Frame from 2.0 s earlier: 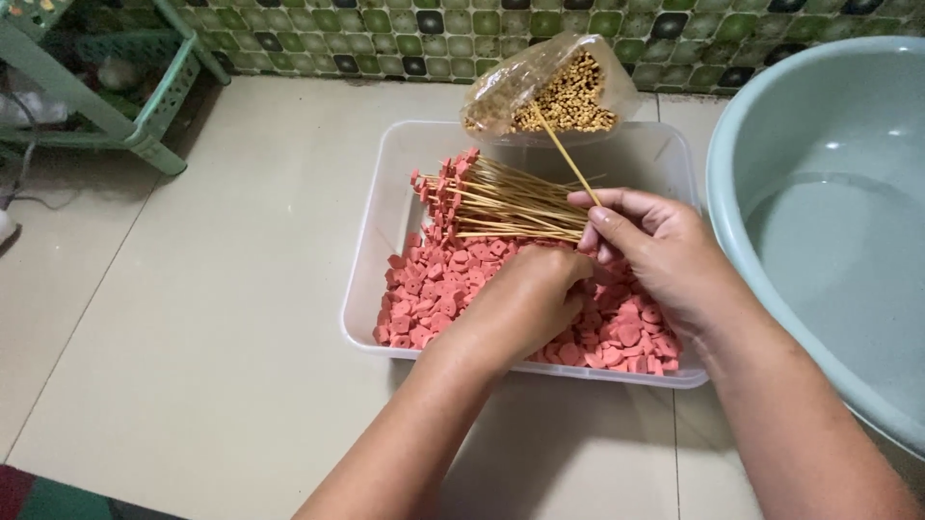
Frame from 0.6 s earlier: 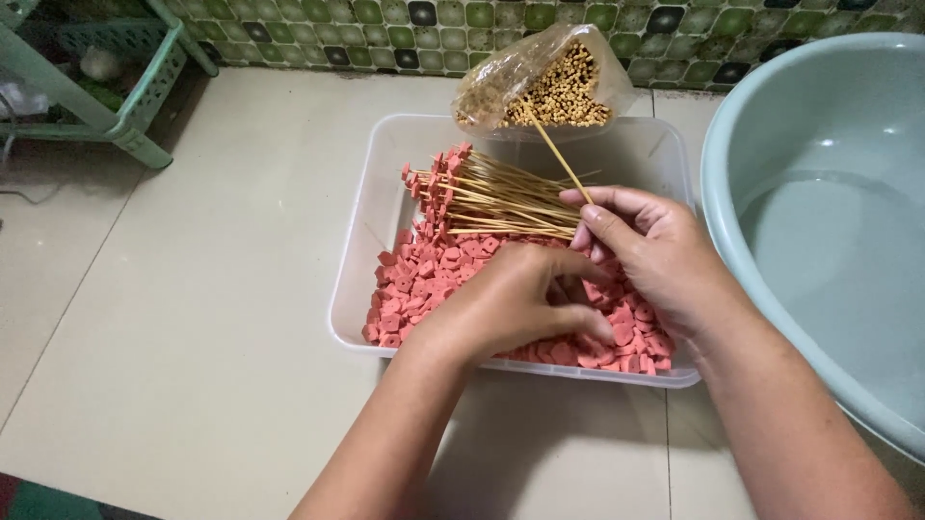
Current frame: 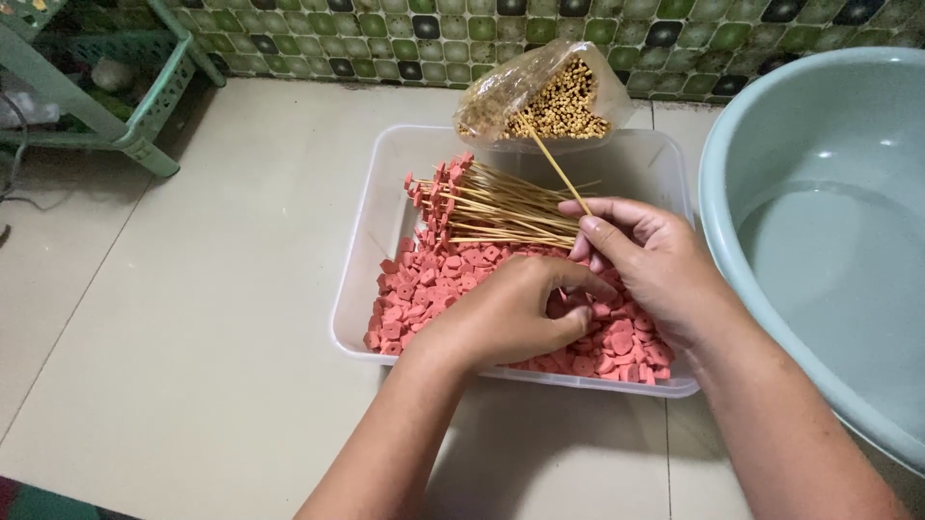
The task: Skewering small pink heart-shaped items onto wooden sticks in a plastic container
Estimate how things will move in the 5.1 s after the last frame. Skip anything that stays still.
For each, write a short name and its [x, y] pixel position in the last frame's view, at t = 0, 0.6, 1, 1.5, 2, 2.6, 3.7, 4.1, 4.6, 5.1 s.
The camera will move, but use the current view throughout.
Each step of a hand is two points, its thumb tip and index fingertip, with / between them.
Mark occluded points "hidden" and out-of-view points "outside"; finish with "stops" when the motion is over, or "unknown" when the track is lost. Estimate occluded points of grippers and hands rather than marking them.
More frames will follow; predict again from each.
wooden skewer: [574, 192] [585, 179] [577, 195] [536, 216] [525, 224] [540, 214] [530, 219] [531, 222] [534, 221] hidden
small pink heart-shaped piece: hidden [580, 268] [542, 228] [480, 182] [461, 190] [492, 193] [461, 179] [466, 186] [456, 180] hidden
left hand: [585, 324]/[609, 303] [577, 282]/[584, 273] [549, 236]/[545, 238] [490, 191]/[483, 184] [455, 188]/[464, 171] [494, 204]/[494, 190] [461, 186]/[456, 174] [465, 198]/[461, 182] [456, 200]/[448, 176] [509, 143]/[514, 85]
right hand: [584, 222]/[563, 205] [595, 213]/[576, 193] [592, 220]/[568, 207] [568, 244]/[536, 224] [561, 257]/[539, 233] [568, 245]/[541, 206] [570, 263]/[522, 221] [568, 266]/[524, 224] [589, 254]/[566, 255] [582, 220]/[549, 199]

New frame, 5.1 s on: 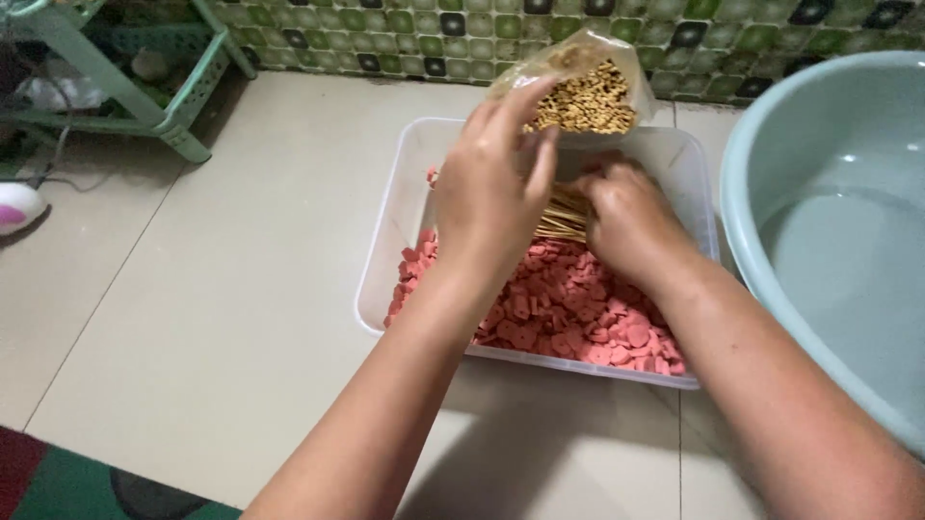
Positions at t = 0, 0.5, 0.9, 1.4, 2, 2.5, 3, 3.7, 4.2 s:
wooden skewer: hidden hidden hidden [580, 93] [591, 177] [609, 225] [604, 163] [598, 189] [600, 186]
left hand: [540, 132]/[549, 73] [543, 106]/[543, 124] [565, 121]/[559, 130] [586, 109]/[590, 110] [634, 315]/[649, 284] [631, 332]/[609, 322] [587, 337]/[608, 330] [560, 312]/[574, 293] [563, 271]/[591, 228]
right hand: [606, 214]/[574, 192] [591, 211]/[570, 196] [593, 212]/[582, 184] [604, 200]/[590, 213] [585, 182]/[585, 178] [603, 218]/[589, 169] [611, 193]/[607, 131] [603, 210]/[600, 149] [606, 205]/[600, 150]

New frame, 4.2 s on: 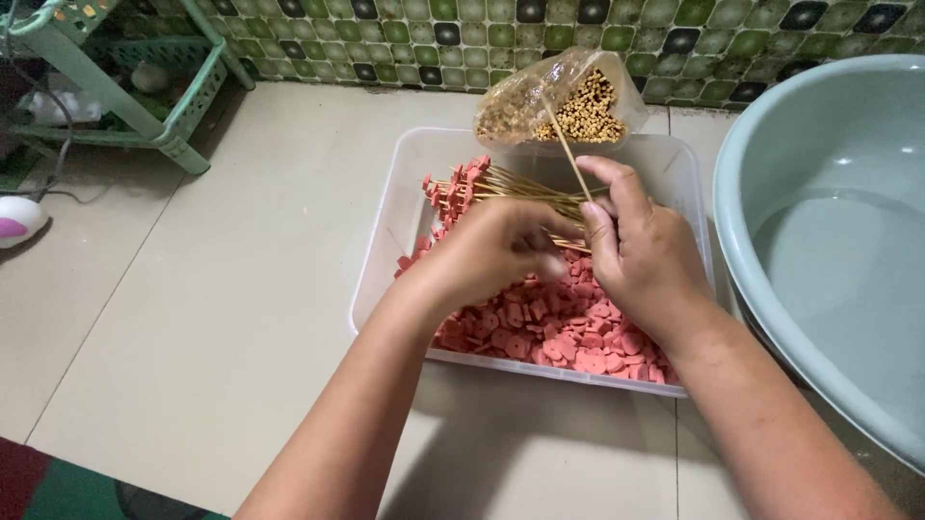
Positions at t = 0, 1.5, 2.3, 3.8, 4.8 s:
wooden skewer: [587, 194] [540, 214] [549, 214] hidden hidden
small pink heart-shaped piece: [558, 251] [484, 160] [480, 164] hidden hidden
left hand: [552, 277]/[580, 235] [476, 179]/[477, 157] [472, 179]/[465, 152] [519, 197]/[530, 164] [493, 139]/[500, 152]
right hand: [593, 212]/[586, 158] [579, 249]/[541, 219] [596, 236]/[570, 229] [582, 239]/[564, 218] [595, 246]/[570, 223]

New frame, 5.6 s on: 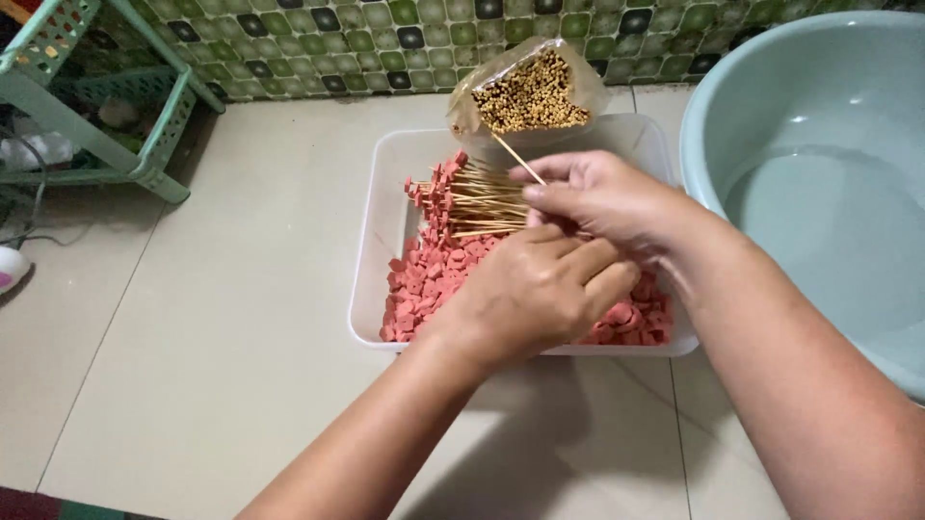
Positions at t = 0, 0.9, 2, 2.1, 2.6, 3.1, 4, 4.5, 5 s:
wooden skewer: [541, 182] [531, 199] [533, 206] [522, 199] [526, 207] [531, 207] [525, 200] [530, 199] [535, 201]
small pink heart-shaped piece: hidden hidden hidden hidden hidden hidden hidden [496, 228] [478, 203]
left hand: [614, 268]/[612, 267] [534, 284]/[534, 264] [521, 242]/[513, 234] [520, 244]/[513, 237] [522, 257]/[528, 244] [516, 264]/[531, 226] [507, 243]/[517, 219] [505, 247]/[511, 214] [480, 223]/[484, 196]
right hand: [531, 196]/[512, 177] [545, 213]/[561, 225] [547, 225]/[565, 236] [544, 222]/[565, 235] [543, 226]/[564, 239] [544, 227]/[566, 240] [547, 219]/[560, 229] [552, 214]/[545, 204] [565, 222]/[533, 190]

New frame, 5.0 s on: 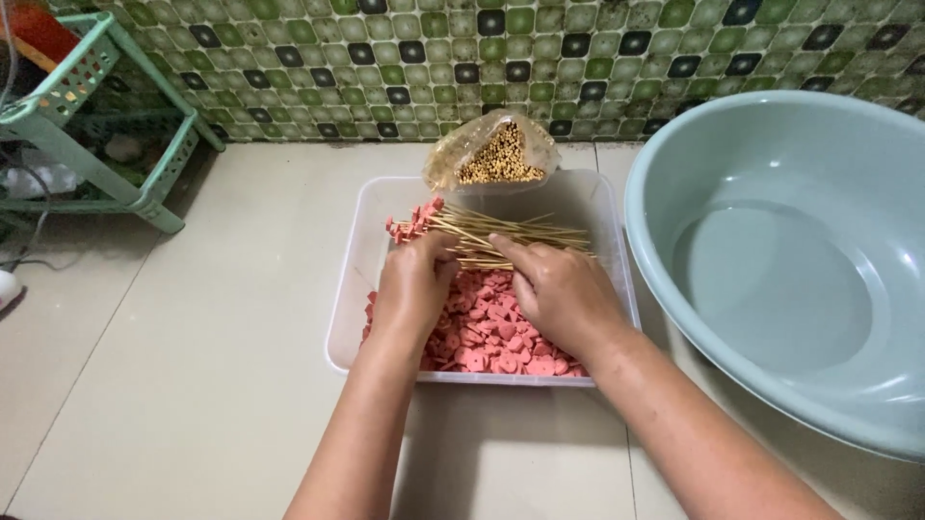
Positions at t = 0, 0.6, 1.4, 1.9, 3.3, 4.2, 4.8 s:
wooden skewer: [499, 254] [488, 262] [479, 265] [475, 264] [480, 266] [487, 268] hidden
small pink heart-shaped piece: [449, 253] [415, 234] [410, 240] [405, 240] [417, 248] hidden hidden
left hand: [451, 271]/[455, 247] [416, 244]/[411, 219] [409, 243]/[401, 217] [403, 243]/[396, 219] [419, 250]/[406, 207] [412, 247]/[396, 217] [443, 228]/[436, 211]
right hand: [523, 275]/[496, 245] [513, 286]/[500, 273] [511, 294]/[488, 271] [509, 294]/[486, 271] [511, 294]/[486, 269] [526, 295]/[512, 267] [535, 311]/[517, 273]

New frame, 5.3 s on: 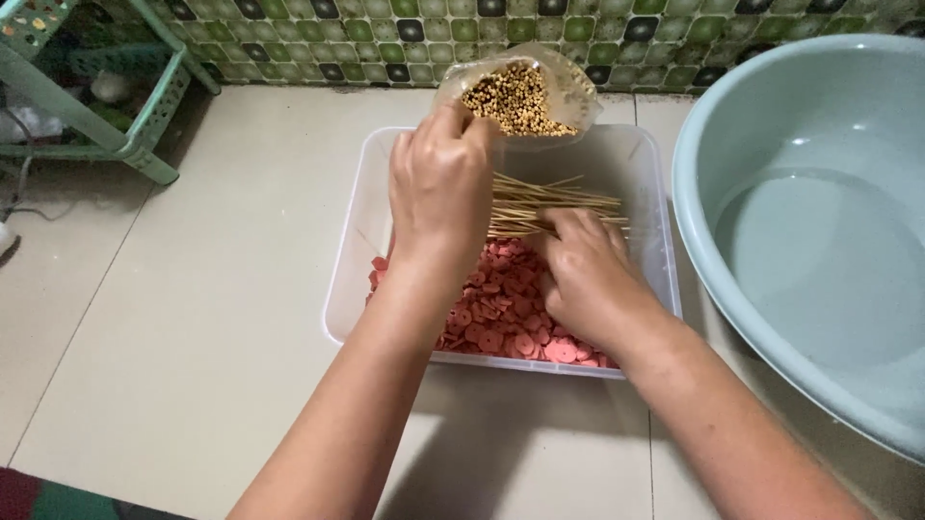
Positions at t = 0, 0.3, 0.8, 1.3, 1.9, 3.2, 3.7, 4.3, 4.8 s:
wooden skewer: hidden hidden [465, 123] [472, 109] [514, 226] [499, 214] [500, 203] [501, 210] [491, 212]
left hand: [483, 141]/[486, 130] [430, 118]/[442, 115] [453, 135]/[458, 118] [470, 116]/[478, 118] [604, 334]/[592, 333] [504, 285]/[497, 269] [493, 275]/[478, 268] [488, 275]/[476, 271] [466, 263]/[471, 259]
right hand: [557, 280]/[544, 259] [559, 273]/[531, 244] [555, 266]/[530, 241] [553, 250]/[525, 217] [536, 248]/[518, 215] [557, 239]/[537, 219] [554, 233]/[536, 213] [551, 238]/[530, 218] [549, 237]/[528, 216]

